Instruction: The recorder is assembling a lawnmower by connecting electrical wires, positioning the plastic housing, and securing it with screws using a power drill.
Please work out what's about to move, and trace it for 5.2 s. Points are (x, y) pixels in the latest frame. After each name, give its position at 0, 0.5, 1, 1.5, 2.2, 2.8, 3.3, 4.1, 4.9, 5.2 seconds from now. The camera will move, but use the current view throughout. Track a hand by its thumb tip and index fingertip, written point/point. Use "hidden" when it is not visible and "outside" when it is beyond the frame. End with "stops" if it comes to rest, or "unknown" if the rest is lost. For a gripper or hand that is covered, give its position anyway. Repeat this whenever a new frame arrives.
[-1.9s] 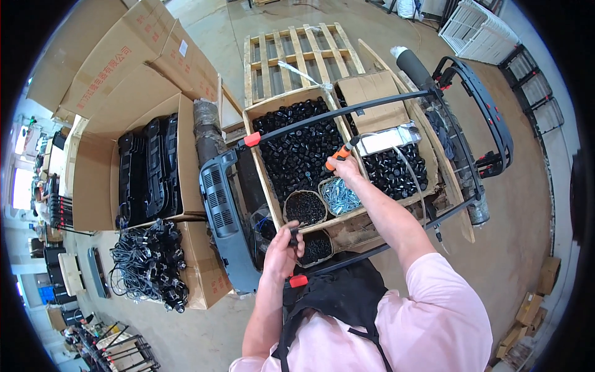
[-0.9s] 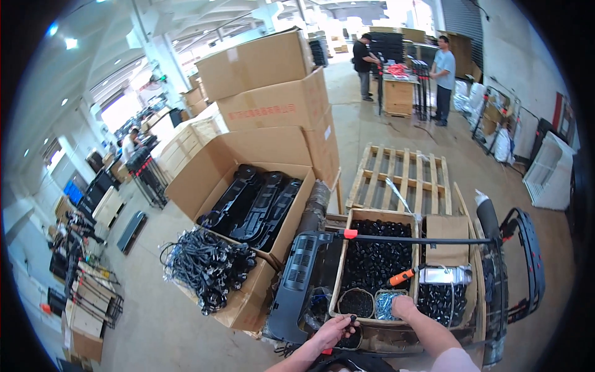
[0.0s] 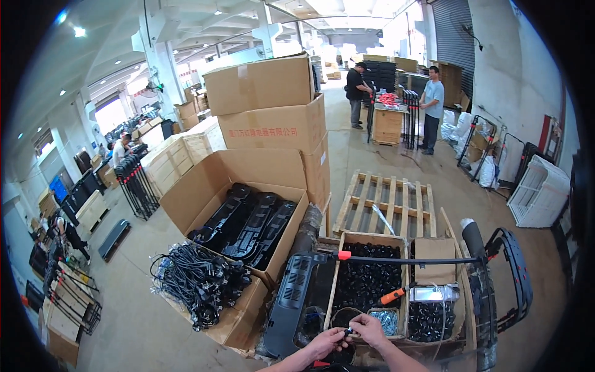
small black plastic clamp: (347, 332) (346, 337) (339, 336) (320, 333) (268, 326) (272, 323) hidden hidden hidden hidden
left hand: (343, 332)/(349, 332) (343, 336)/(349, 337) (337, 335)/(344, 336) (320, 332)/(328, 334) (263, 337)/(267, 333) (265, 323)/(269, 321) (276, 326)/(279, 323) (284, 322)/(292, 325) (282, 334)/(293, 334) (294, 339)/(303, 339)
right hand: (351, 325)/(352, 324) (350, 330)/(351, 330) (344, 334)/(344, 332) (321, 337)/(320, 328) (275, 326)/(274, 318) (278, 327)/(278, 321) (282, 312)/(283, 309) (285, 325)/(282, 318) (292, 275)/(291, 270) (290, 275)/(289, 274)

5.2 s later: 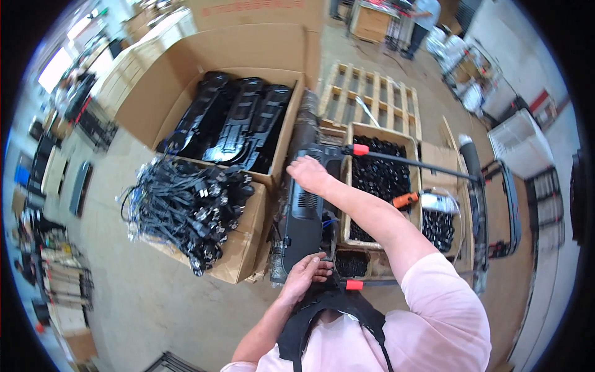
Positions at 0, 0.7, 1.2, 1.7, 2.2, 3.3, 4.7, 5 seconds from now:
orange pneumatic screwdriver: (405, 200) (405, 200) (405, 200) (405, 200) (405, 201) (411, 215) (337, 160) (322, 149)
mower handle frame with vented plastic housing: (305, 214) (305, 201) stops
handful of small black screws: hidden hidden hidden (354, 219) (360, 229) (339, 243) (326, 214) (325, 213)
left hand: (319, 258)/(326, 255) (346, 251)/(350, 253) (355, 216)/(353, 220) (348, 212)/(356, 216) (357, 218)/(363, 220) (336, 229)/(345, 229) (318, 200)/(329, 200) (323, 204)/(332, 202)
right hand: (297, 176)/(295, 174) (363, 234)/(361, 231) (353, 237)/(352, 237) (364, 226)/(360, 222) (395, 202)/(396, 204) (393, 217)/(399, 199) (325, 167)/(334, 148) (313, 155)/(320, 139)

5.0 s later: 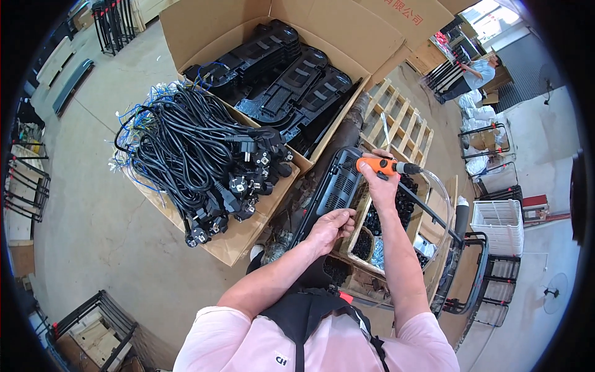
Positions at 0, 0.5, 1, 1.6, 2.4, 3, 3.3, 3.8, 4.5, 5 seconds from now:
orange pneumatic screwdriver: (378, 166) (375, 159) (369, 151) (383, 193) (384, 191) (371, 177) (368, 173) (364, 162) (382, 255) (375, 261)
handful of small black screws: (342, 221) (340, 219) (338, 217) (331, 205) (342, 214) (341, 244) (335, 247) (327, 252) (316, 258) (318, 257)
left hand: (345, 212)/(353, 214) (344, 210)/(351, 210) (340, 200)/(347, 203) (327, 189)/(335, 190) (341, 200)/(350, 201) (344, 230)/(352, 234) (344, 237)/(349, 244) (332, 245)/(339, 250) (313, 241)/(320, 246) (313, 239)/(321, 242)
right hand: (363, 165)/(375, 152) (358, 160)/(368, 147) (351, 157)/(358, 145) (366, 192)/(376, 175) (367, 190)/(379, 174) (354, 179)/(365, 161) (350, 175)/(359, 159) (346, 169)/(352, 155) (367, 258)/(374, 234) (359, 263)/(368, 240)

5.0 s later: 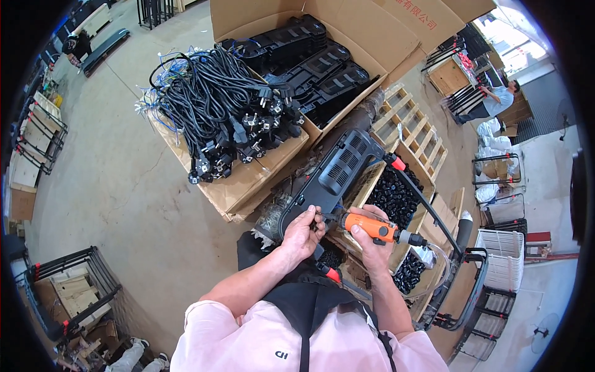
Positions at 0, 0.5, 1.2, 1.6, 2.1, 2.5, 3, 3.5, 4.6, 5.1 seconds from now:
orange pneumatic screwdriver: (371, 228) (353, 210) (332, 197) (349, 208) (352, 228) (343, 228) (329, 216) (319, 216) (358, 332) (352, 281)
handful of small black screws: (313, 225) (318, 235) (308, 234) (303, 233) (303, 227) (302, 228) (299, 227) hidden hidden hidden
left hand: (311, 206)/(319, 210) (317, 221)/(327, 224) (311, 225)/(321, 229) (305, 216)/(313, 220) (301, 208)/(311, 213) (300, 212)/(310, 211) (301, 213)/(308, 213) (308, 226)/(319, 230) (349, 268)/(347, 261) (334, 275)/(317, 268)
right hand: (354, 229)/(366, 208) (336, 210)/(349, 190) (317, 202)/(323, 186) (329, 210)/(343, 188) (336, 231)/(351, 209) (326, 230)/(341, 208) (314, 221)/(326, 200) (307, 220)/(316, 201) (344, 324)/(352, 325) (349, 279)/(344, 276)

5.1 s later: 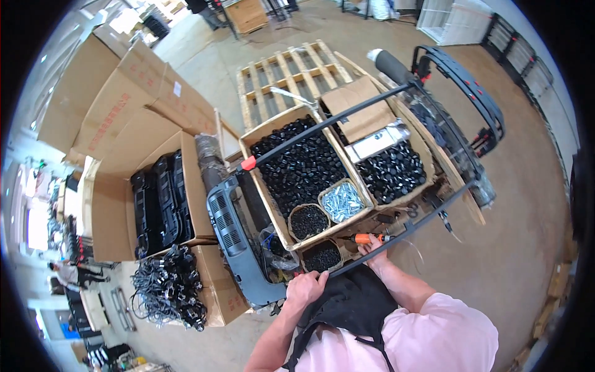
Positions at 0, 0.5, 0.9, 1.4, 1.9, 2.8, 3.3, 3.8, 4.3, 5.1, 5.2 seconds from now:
mower handle frame with vented plastic housing: (236, 240) (236, 249) (248, 247) (252, 233) (197, 267) (180, 349) (204, 333) (197, 327) stops
black mower handle frame with red clips: (474, 88) hidden hidden hidden hidden hidden hidden hidden hidden (489, 94) (490, 93)
left hand: (327, 274)/(317, 280) (324, 270)/(320, 281) (325, 265)/(321, 271) (325, 276)/(330, 268) (292, 310)/(302, 304) (190, 356)/(190, 354) (189, 332)/(186, 331) (227, 335)/(227, 335) (286, 345)/(289, 344) (324, 311)/(322, 307) (327, 302)/(328, 301)
right hand: (371, 235)/(367, 237) (389, 272)/(391, 274) (304, 135)/(305, 127) (283, 131)/(298, 127) (226, 122)/(245, 113) (267, 362)/(259, 357) (275, 330)/(268, 329) (280, 321)/(281, 313) (335, 320)/(339, 311) (495, 147)/(495, 144) (498, 131)/(498, 128)

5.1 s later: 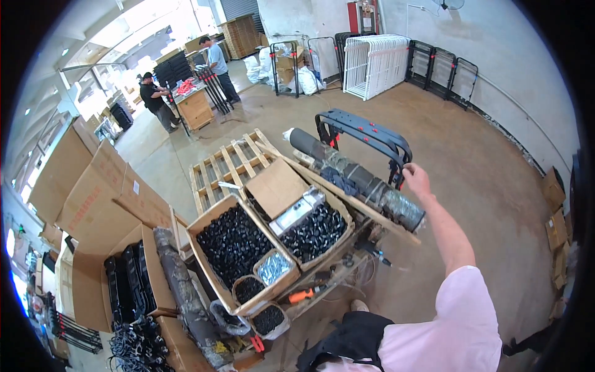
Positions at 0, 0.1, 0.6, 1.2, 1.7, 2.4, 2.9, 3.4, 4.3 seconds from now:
black mower handle frame with red clips: (377, 128) (383, 127) (366, 126) (378, 121) (409, 144) (433, 186) (435, 188) (453, 215) (375, 187)
left hand: (294, 370)/(291, 368) (296, 362)/(297, 362) (299, 362)/(300, 363) (310, 364)/(307, 363) (309, 318)/(307, 319) (449, 216)/(449, 220) (442, 214)/(442, 220) (456, 238)/(451, 249) (331, 280)/(330, 281)
right hand: (405, 171)/(405, 169) (406, 155)/(407, 153) (396, 138)/(397, 144) (404, 133)/(406, 139) (437, 163)/(437, 174) (451, 230)/(446, 231) (439, 234)/(433, 233) (419, 272)/(414, 279) (453, 236)/(446, 238)

